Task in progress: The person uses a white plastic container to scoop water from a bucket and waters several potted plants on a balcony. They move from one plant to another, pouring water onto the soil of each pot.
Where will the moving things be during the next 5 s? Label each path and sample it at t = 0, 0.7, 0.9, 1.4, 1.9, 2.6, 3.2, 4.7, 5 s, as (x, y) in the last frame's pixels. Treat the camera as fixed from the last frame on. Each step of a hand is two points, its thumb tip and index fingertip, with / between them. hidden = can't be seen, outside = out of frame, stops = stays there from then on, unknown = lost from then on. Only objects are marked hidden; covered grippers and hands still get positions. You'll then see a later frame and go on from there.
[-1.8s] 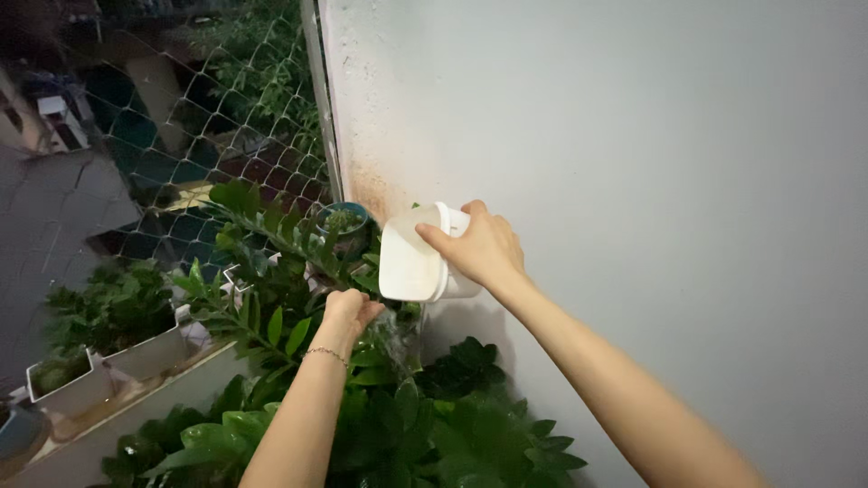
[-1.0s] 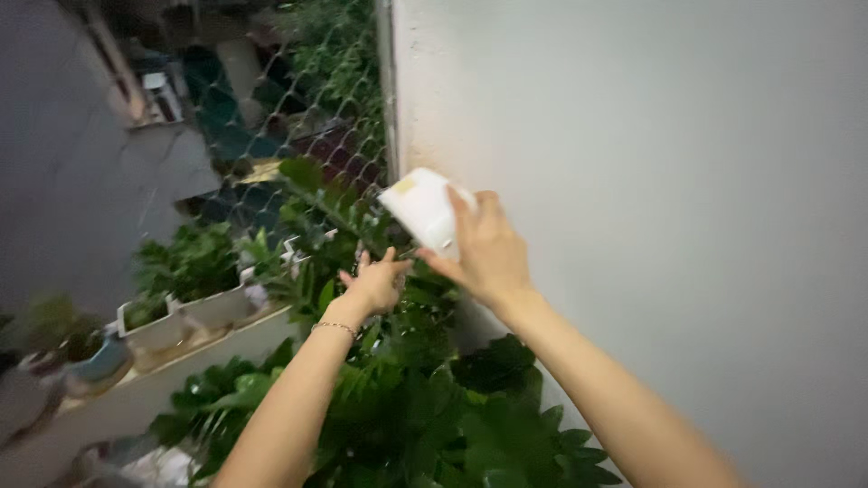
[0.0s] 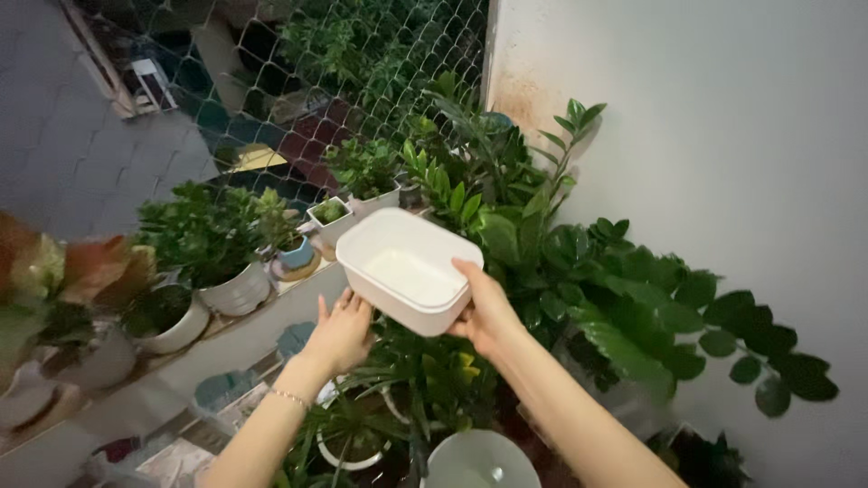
white rectangular plastic container: (408, 270) (380, 388) (377, 396) (393, 483) outside outside outside (374, 245) (368, 245)
left hand: (368, 338)/(365, 290) (323, 430)/(325, 379) (321, 425)/(322, 387) (357, 459)/(367, 427) outside/(456, 475) outside/(459, 476) outside/(418, 477) (347, 239)/(368, 265) (357, 243)/(366, 260)
right hand: (460, 261)/(451, 270) (408, 383)/(418, 379) (403, 397)/(424, 397) outside outside outside outside (423, 276)/(420, 272) (430, 249)/(421, 269)

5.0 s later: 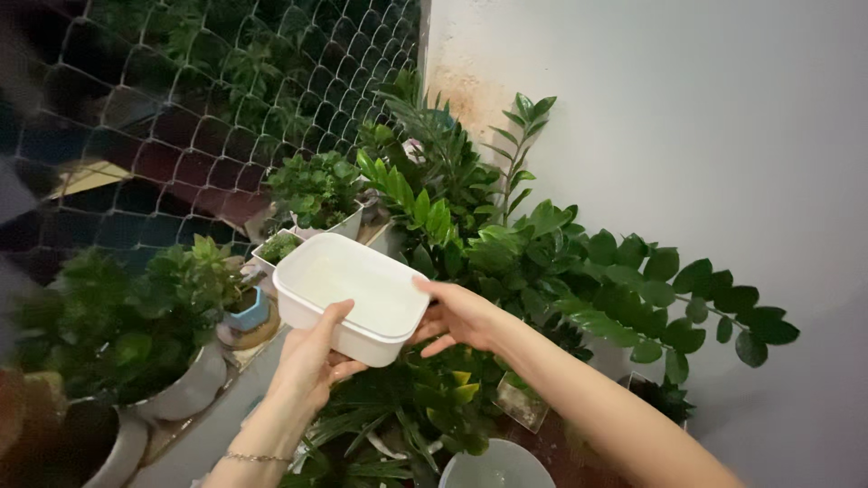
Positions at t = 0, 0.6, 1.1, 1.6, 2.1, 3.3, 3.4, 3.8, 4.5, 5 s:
white rectangular plastic container: (351, 297) (321, 281) (330, 273) (346, 280) (350, 277) (399, 289) (418, 284) (489, 268) (417, 271) (384, 282)
left hand: (347, 302)/(351, 313) (323, 277)/(300, 299) (328, 272)/(326, 290) (349, 277)/(332, 296) (338, 276)/(340, 291) (321, 324)/(331, 321) (346, 316)/(356, 311) (424, 286)/(432, 284) (337, 302)/(345, 301) (294, 325)/(302, 328)
right hand: (420, 285)/(407, 304) (378, 291)/(379, 300) (383, 289)/(383, 299) (401, 297)/(410, 300) (420, 271)/(416, 265) (442, 266)/(430, 281) (459, 259)/(452, 272) (524, 245)/(520, 256) (470, 243)/(450, 261) (434, 258)/(419, 267)

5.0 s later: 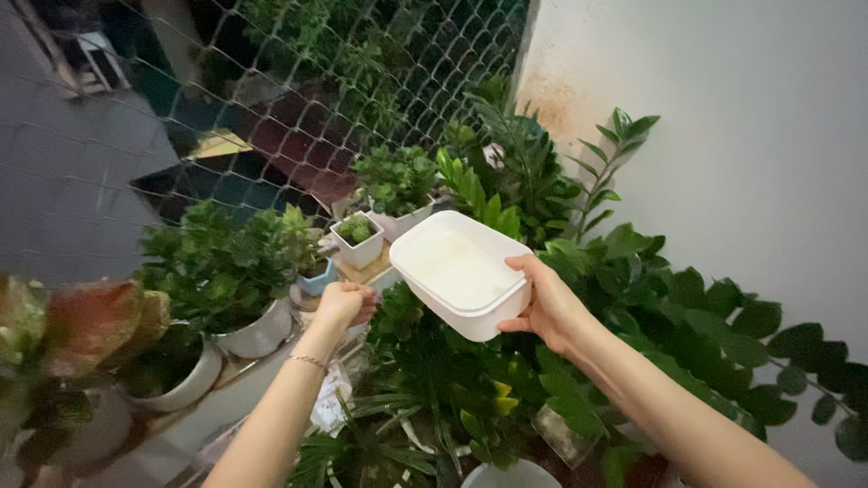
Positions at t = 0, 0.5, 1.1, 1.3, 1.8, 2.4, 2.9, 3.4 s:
white rectangular plastic container: (460, 272) (449, 341) (454, 350) (488, 341) (599, 323) (696, 229) (712, 145) (648, 132)
left hand: (369, 292)/(375, 296) (394, 349)/(404, 350) (369, 354)/(377, 348) (378, 355)/(382, 344) (470, 363)/(477, 362) (520, 296)/(521, 292) (589, 229)/(575, 205) (591, 220)/(577, 208)
right hand: (515, 260)/(497, 266) (486, 328)/(480, 325) (515, 346)/(489, 358) (552, 338)/(519, 347) (677, 301)/(628, 322) (767, 190)/(705, 209) (771, 116)/(725, 131) (698, 104)/(659, 114)

